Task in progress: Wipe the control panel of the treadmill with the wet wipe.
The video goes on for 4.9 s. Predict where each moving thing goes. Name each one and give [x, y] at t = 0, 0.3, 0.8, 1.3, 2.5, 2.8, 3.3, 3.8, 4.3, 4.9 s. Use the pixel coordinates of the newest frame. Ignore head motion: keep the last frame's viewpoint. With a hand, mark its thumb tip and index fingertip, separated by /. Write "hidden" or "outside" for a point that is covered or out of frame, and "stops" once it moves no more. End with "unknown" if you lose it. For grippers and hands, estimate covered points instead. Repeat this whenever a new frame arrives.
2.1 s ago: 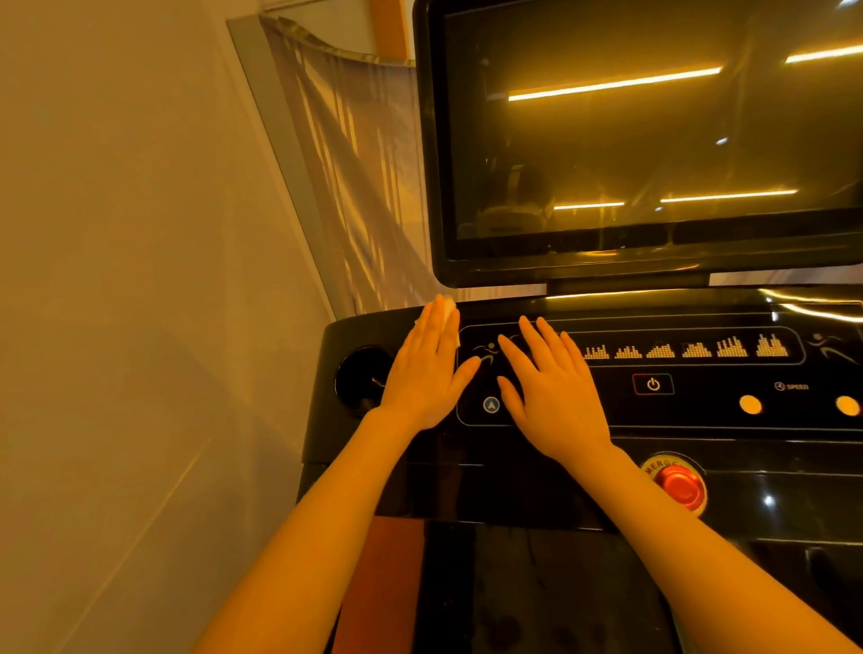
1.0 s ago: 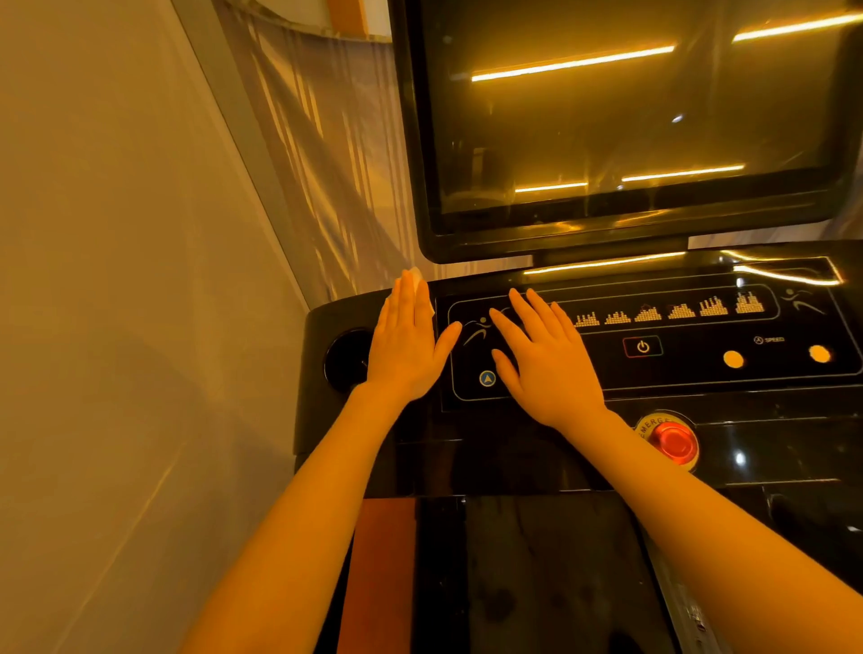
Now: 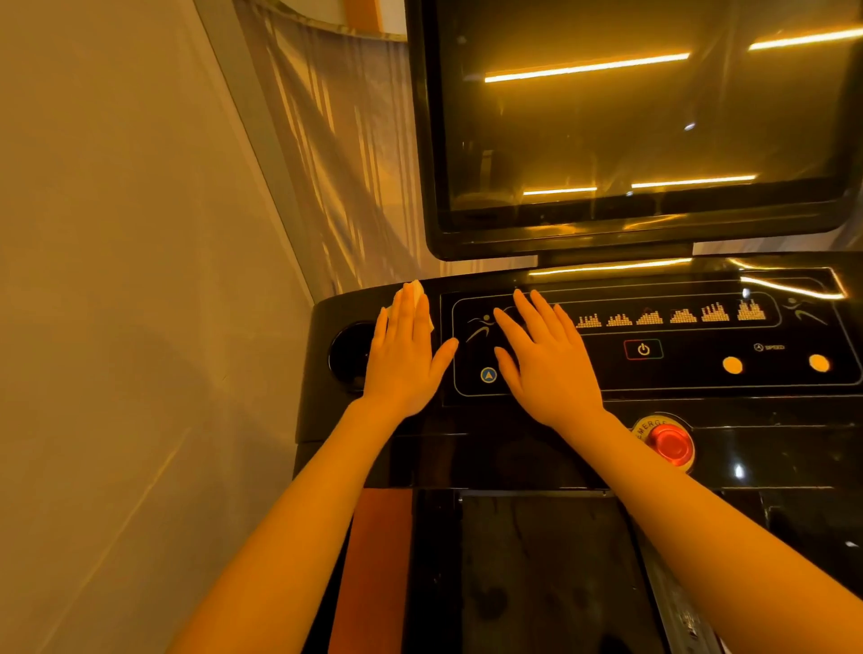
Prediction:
white wet wipe: [417, 294] [423, 348] [371, 402] [408, 405] [388, 431] [337, 410] [334, 395] [311, 350] [319, 328] [318, 311]
left hand: [452, 336]/[418, 288] [458, 405]/[428, 345] [412, 449]/[368, 397] [463, 456]/[414, 402] [442, 483]/[389, 426] [384, 427]/[326, 396] [371, 414]/[324, 384] [352, 360]/[306, 339] [337, 347]/[318, 321] [328, 322]/[314, 304]
right hand: [498, 347]/[503, 309] [498, 349]/[502, 311] [471, 360]/[472, 320] [466, 365]/[464, 329] [483, 375]/[478, 331] [482, 372]/[470, 327] [424, 339]/[434, 301] [419, 342]/[432, 302] [415, 341]/[430, 300] [417, 340]/[433, 306]

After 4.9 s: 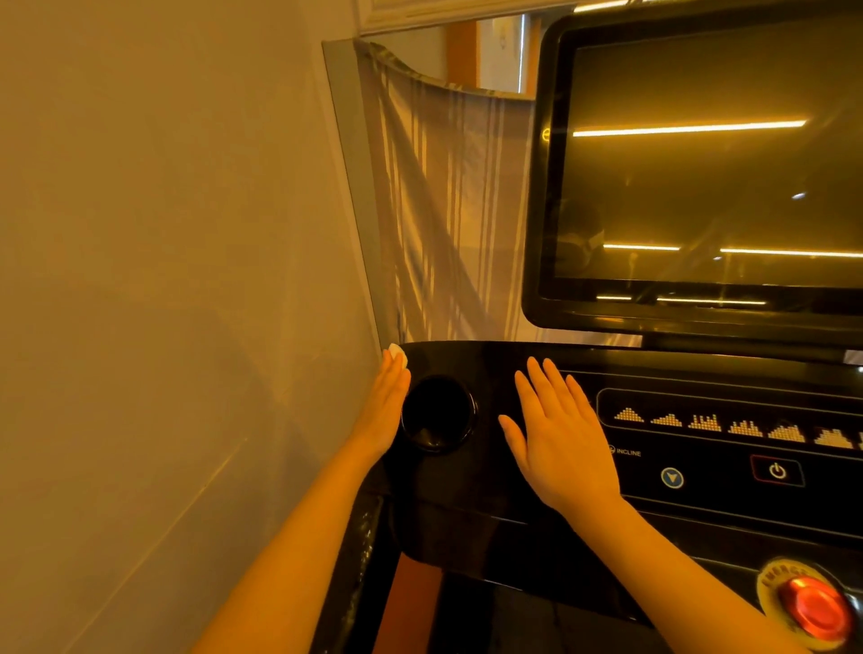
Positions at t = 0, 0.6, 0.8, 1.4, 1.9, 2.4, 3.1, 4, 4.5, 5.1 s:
white wet wipe: [396, 356] [445, 340] [462, 353] [505, 357] [573, 389] [531, 394] [563, 410] [552, 395] [551, 422] [565, 423]
left hand: [405, 370]/[393, 348] [448, 361]/[442, 331] [466, 378]/[466, 342] [524, 398]/[511, 341] [589, 424]/[575, 366] [504, 387]/[500, 353] [504, 389]/[498, 353] [501, 404]/[492, 369] [499, 407]/[490, 373] [498, 410]/[490, 376]
right hand: [499, 409]/[518, 372] [497, 410]/[517, 364] [496, 409]/[516, 363] [567, 397]/[584, 359] [603, 424]/[615, 389] [538, 418]/[530, 373] [556, 422]/[568, 374] [549, 403]/[560, 352] [547, 435]/[560, 384] [561, 438]/[576, 386]

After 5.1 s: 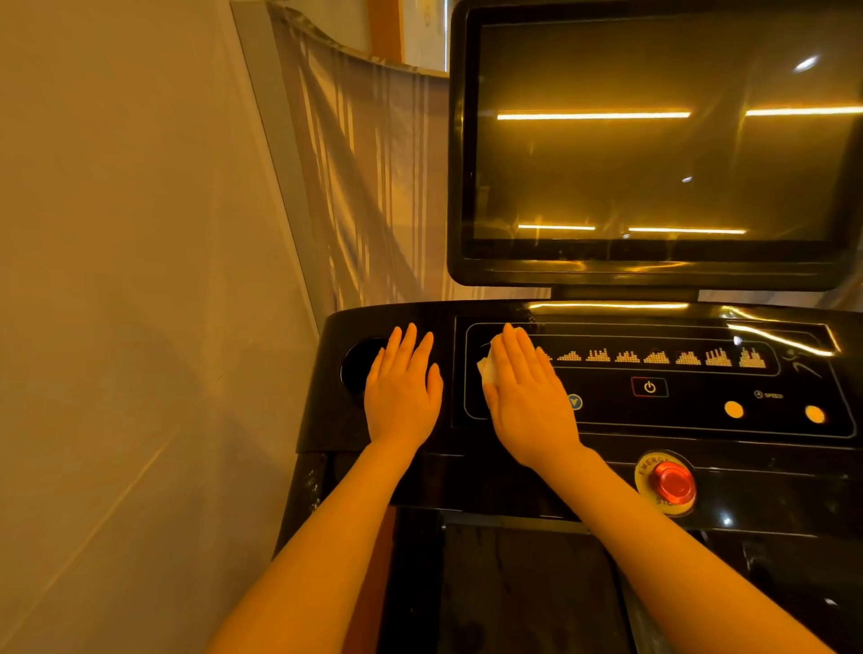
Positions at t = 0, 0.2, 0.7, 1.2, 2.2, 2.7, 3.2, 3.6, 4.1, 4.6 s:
white wet wipe: [488, 367] [495, 344] [512, 391] [517, 336] [505, 413] [456, 447] [500, 448] [479, 474] [535, 441] [534, 340]
left hand: [431, 363]/[423, 333] [431, 363]/[423, 332] [433, 384]/[426, 353] [432, 384]/[427, 354] [407, 415]/[404, 380] [406, 417]/[404, 382] [404, 417]/[402, 383] [404, 419]/[404, 385] [486, 386]/[485, 346] [497, 380]/[491, 337]
right hand: [485, 379]/[496, 335] [494, 352]/[507, 308] [513, 399]/[523, 354] [513, 346]/[525, 304] [499, 428]/[523, 383] [453, 464]/[477, 415] [488, 467]/[525, 419] [469, 500]/[505, 444] [528, 455]/[551, 408] [531, 350]/[546, 306]

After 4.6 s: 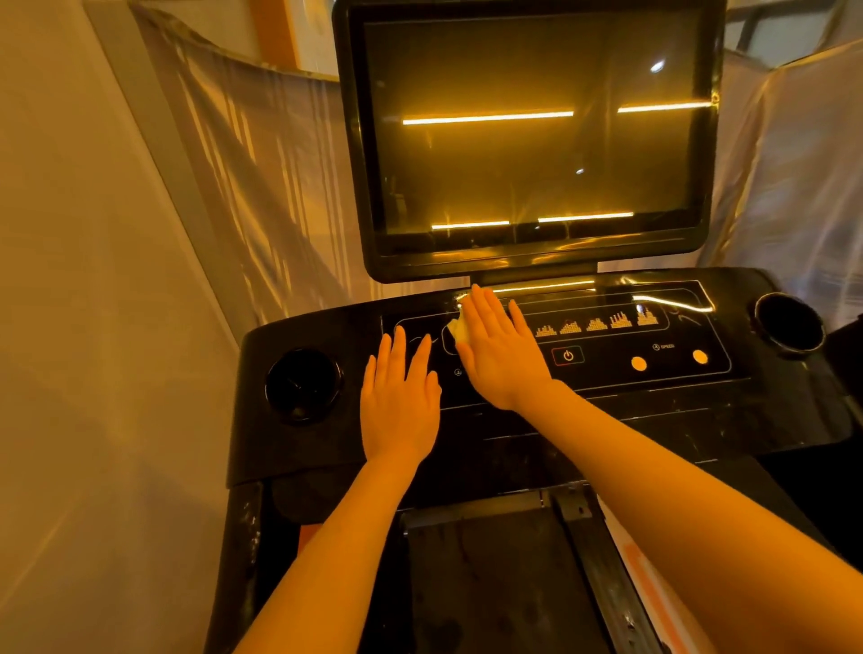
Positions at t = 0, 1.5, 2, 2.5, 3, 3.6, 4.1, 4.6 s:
white wet wipe: [460, 328] [485, 323] [516, 372] [508, 314] [516, 368] [485, 461] [518, 464] [528, 385]
left hand: [430, 372]/[418, 331] [452, 364]/[437, 323] [452, 368]/[439, 325] [451, 368]/[440, 324] [459, 374]/[446, 335] [457, 428]/[450, 389] [452, 438]/[448, 396] [479, 409]/[469, 362]
right hand: [459, 338]/[467, 294] [484, 334]/[492, 290] [516, 383]/[524, 336] [504, 325]/[517, 281] [511, 382]/[526, 334] [483, 481]/[499, 428] [514, 484]/[537, 429] [527, 393]/[537, 344]

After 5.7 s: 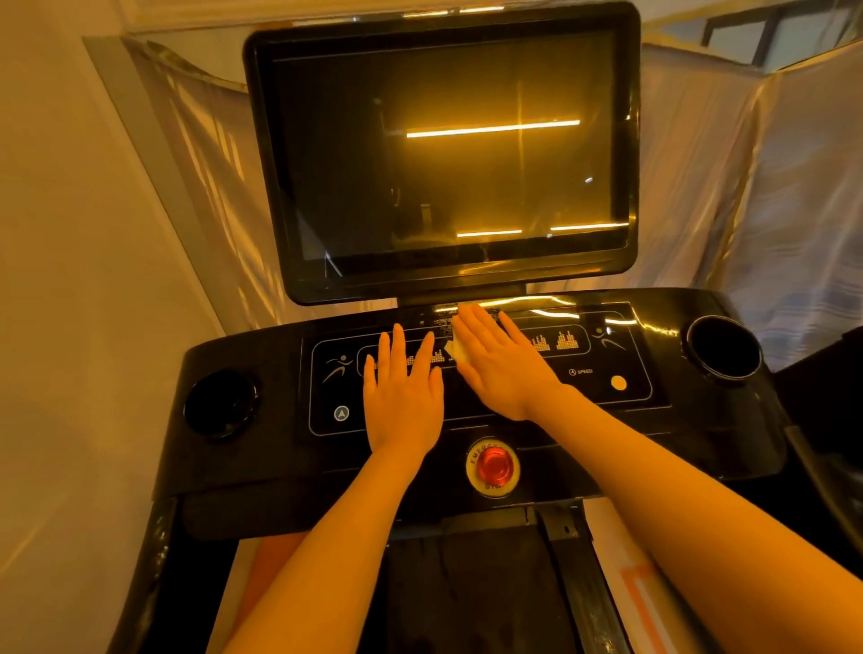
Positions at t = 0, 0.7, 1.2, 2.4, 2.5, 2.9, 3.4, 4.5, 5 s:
white wet wipe: [456, 349] [489, 402] [489, 338] [511, 340] [511, 331] [515, 351] [468, 315] [552, 325] [553, 397]
right hand: [456, 358]/[455, 313] [493, 417]/[482, 363] [488, 349]/[492, 304] [508, 351]/[514, 307] [509, 342]/[515, 298] [516, 361]/[516, 317] [464, 339]/[453, 302] [555, 331]/[552, 295] [551, 426]/[541, 387]

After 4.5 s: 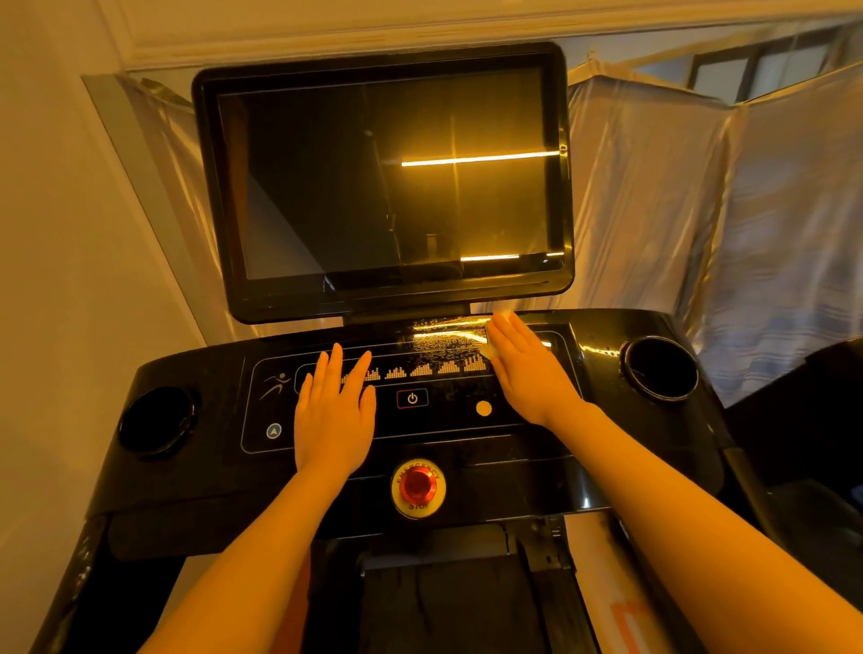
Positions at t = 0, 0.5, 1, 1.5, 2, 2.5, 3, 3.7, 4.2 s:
white wet wipe: [489, 345] [484, 417] [463, 458] [455, 484] [506, 477] [511, 442] [517, 398] [513, 334] [532, 374]
left hand: [367, 383]/[359, 348] [368, 384]/[359, 349] [367, 384]/[358, 350] [367, 384]/[359, 351] [367, 385]/[358, 352] [365, 383]/[358, 350] [472, 374]/[471, 339] [481, 373]/[477, 338] [480, 373]/[477, 337]
right hand: [491, 352]/[490, 315] [481, 447]/[474, 407] [457, 499]/[457, 449] [457, 520]/[450, 467] [498, 517]/[501, 463] [508, 456]/[508, 414] [518, 410]/[521, 372] [513, 346]/[513, 317] [528, 377]/[530, 360]

